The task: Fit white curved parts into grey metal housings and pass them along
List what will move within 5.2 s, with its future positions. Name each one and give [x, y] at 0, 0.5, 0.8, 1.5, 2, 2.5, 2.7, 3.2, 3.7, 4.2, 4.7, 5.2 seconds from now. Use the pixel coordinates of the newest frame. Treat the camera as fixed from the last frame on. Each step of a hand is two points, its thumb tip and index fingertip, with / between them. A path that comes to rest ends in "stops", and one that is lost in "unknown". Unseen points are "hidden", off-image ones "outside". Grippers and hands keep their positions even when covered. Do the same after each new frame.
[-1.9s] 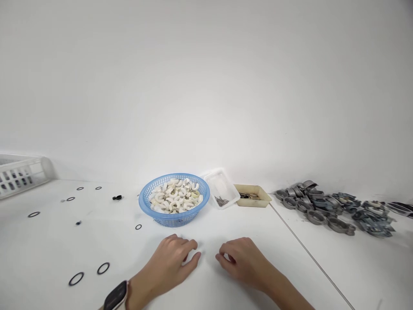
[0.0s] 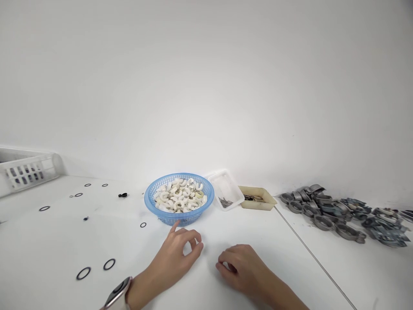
left hand: [200, 243]/[201, 249] [200, 243]/[201, 245] [201, 243]/[201, 247] [197, 247]/[198, 251] [197, 246]/[194, 252] stops
right hand: [222, 262]/[227, 273] [222, 263]/[228, 273] [222, 262]/[229, 273] [229, 203]/[226, 202] [221, 204]/[222, 200] [222, 199]/[224, 198] [222, 204]/[224, 201] [221, 203]/[223, 201] [220, 203]/[222, 201] [221, 199]/[222, 197] [221, 203]/[223, 200] [220, 204]/[222, 201]

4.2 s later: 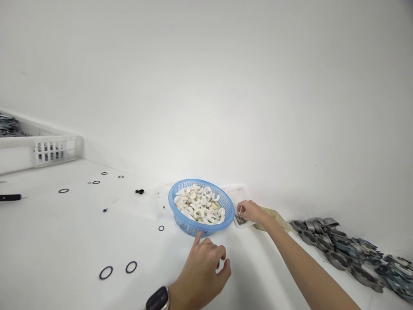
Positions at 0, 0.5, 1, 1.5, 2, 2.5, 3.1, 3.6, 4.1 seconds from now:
right hand: [237, 213]/[238, 211] [236, 218]/[237, 215] [235, 219]/[236, 216] [236, 213]/[237, 211] [236, 220]/[237, 217] [236, 220]/[237, 217] [237, 216]/[238, 213] [236, 219]/[237, 217] [237, 221]/[239, 220]

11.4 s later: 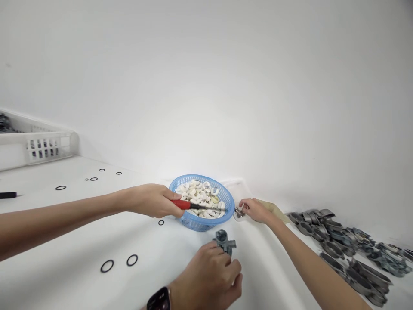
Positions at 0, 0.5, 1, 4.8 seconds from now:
left hand: [235, 273]/[230, 279] [230, 269]/[226, 273] [229, 271]/[226, 275] [228, 231]/[223, 241]
right hand: [239, 208]/[241, 209] [242, 208]/[242, 209] [218, 200]/[216, 201] [219, 207]/[213, 205]

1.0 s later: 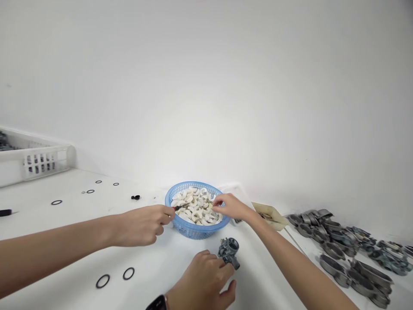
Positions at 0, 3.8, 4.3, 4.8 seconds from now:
white curved part: hidden [223, 248] [224, 251] [228, 256]
red-handled screwdriver: [176, 208] hidden [183, 197] [266, 176]
left hand: [228, 279]/[225, 284] [225, 238]/[222, 248] [189, 198]/[189, 201] [229, 245]/[228, 253]
right hand: [216, 207]/[214, 207] [216, 214]/[210, 212] [178, 204]/[181, 201] [260, 180]/[258, 179]

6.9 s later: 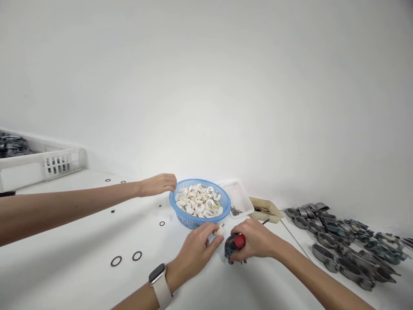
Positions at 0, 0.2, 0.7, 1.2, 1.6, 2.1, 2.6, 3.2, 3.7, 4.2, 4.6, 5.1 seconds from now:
grey metal housing: [231, 249] [231, 254] [230, 256] [243, 255] [237, 257] [232, 264] stops
white curved part: [219, 230] [224, 235] [223, 237] [226, 242] [226, 242] [229, 255] stops
red-handled screwdriver: [241, 240] [246, 247] [248, 253] [264, 255] [256, 252] [254, 252] [255, 242] [355, 273] [367, 289] stops
left hand: [221, 234]/[219, 237] [224, 241]/[223, 240] [226, 243]/[224, 243] [227, 248]/[224, 248] [228, 249]/[225, 246] [226, 263]/[228, 258] [232, 266]/[229, 254] [231, 259]/[230, 252] [230, 262]/[230, 253] [230, 270]/[229, 253] [231, 270]/[229, 255] [230, 266]/[231, 253]
right hand: [234, 259]/[241, 249] [232, 263]/[236, 253] [233, 266]/[228, 247] [249, 264]/[242, 243] [243, 268]/[237, 252] [238, 276]/[231, 242] [248, 246]/[246, 247] [347, 276]/[341, 271] [312, 256]/[309, 247] [229, 208]/[231, 205] [233, 206]/[234, 203] [235, 210]/[236, 206]

